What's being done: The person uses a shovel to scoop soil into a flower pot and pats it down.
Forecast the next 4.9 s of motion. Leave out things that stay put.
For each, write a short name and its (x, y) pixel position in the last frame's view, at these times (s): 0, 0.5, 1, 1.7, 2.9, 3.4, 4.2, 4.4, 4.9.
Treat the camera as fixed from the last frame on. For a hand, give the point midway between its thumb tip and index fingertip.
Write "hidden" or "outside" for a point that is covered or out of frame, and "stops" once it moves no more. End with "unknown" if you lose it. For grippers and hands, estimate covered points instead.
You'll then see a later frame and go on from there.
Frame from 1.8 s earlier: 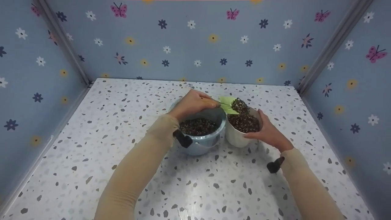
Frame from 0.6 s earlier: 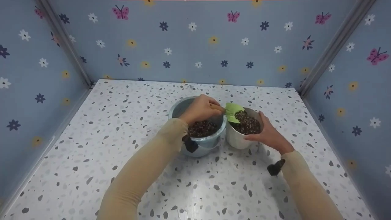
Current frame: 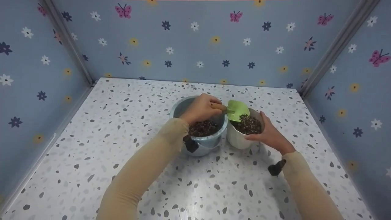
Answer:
small green shovel with wooden handle: (232, 111) (228, 108) (210, 104) (189, 109) (187, 114) (184, 122) (189, 127) (192, 128) (193, 127)
left hand: (219, 106) (215, 104) (197, 99) (177, 103) (180, 110) (177, 115) (182, 123) stops

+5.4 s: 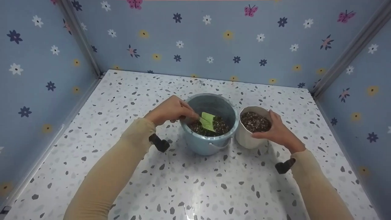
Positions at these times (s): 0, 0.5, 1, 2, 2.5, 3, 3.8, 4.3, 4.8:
small green shovel with wooden handle: (203, 120) (201, 114) (208, 105) (236, 104) (237, 105) (237, 103) (239, 101) (243, 104) (250, 117)
left hand: (192, 114) (189, 108) (196, 100) (225, 99) (226, 100) (227, 98) (228, 95) (232, 97) (240, 110)

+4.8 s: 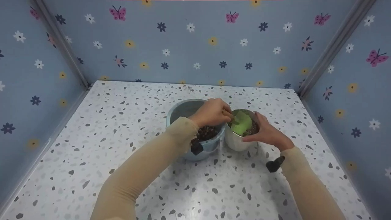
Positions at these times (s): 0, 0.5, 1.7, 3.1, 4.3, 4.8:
small green shovel with wooden handle: (236, 120) (234, 114) (208, 103) (191, 119) (192, 125) (195, 127)
left hand: (226, 114) (222, 108) (195, 98) (182, 113) (182, 120) (182, 122)

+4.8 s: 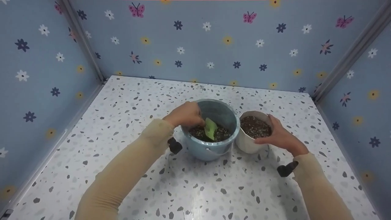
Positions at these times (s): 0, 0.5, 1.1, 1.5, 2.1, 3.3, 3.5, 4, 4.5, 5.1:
small green shovel with wooden handle: (207, 126) (211, 126) (211, 125) (210, 125) (207, 122) (217, 110) (224, 110) (239, 112) (241, 113) (245, 113)
left hand: (195, 120) (198, 121) (199, 122) (199, 122) (197, 119) (205, 107) (211, 108) (227, 109) (232, 110) (235, 111)

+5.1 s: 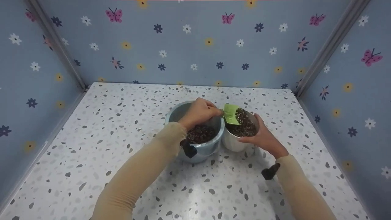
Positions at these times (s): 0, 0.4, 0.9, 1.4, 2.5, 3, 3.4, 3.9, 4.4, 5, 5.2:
small green shovel with wooden handle: (227, 113) (228, 111) (232, 114) (222, 109) (195, 116) (201, 123) (197, 125) (190, 125) (189, 129) (194, 130) (195, 131)
left hand: (217, 111) (217, 108) (219, 109) (209, 104) (187, 110) (193, 119) (190, 122) (182, 120) (178, 124) (182, 126) (183, 127)

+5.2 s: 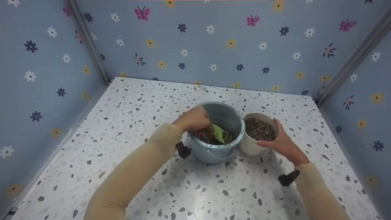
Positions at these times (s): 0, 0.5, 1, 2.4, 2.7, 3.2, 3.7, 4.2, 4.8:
small green shovel with wooden handle: (214, 130) (215, 127) (213, 124) (218, 110) (227, 110) (239, 109) (242, 110) (241, 110) (224, 108)
left hand: (202, 126) (206, 126) (204, 121) (207, 107) (216, 106) (230, 106) (234, 106) (229, 104) (212, 103)

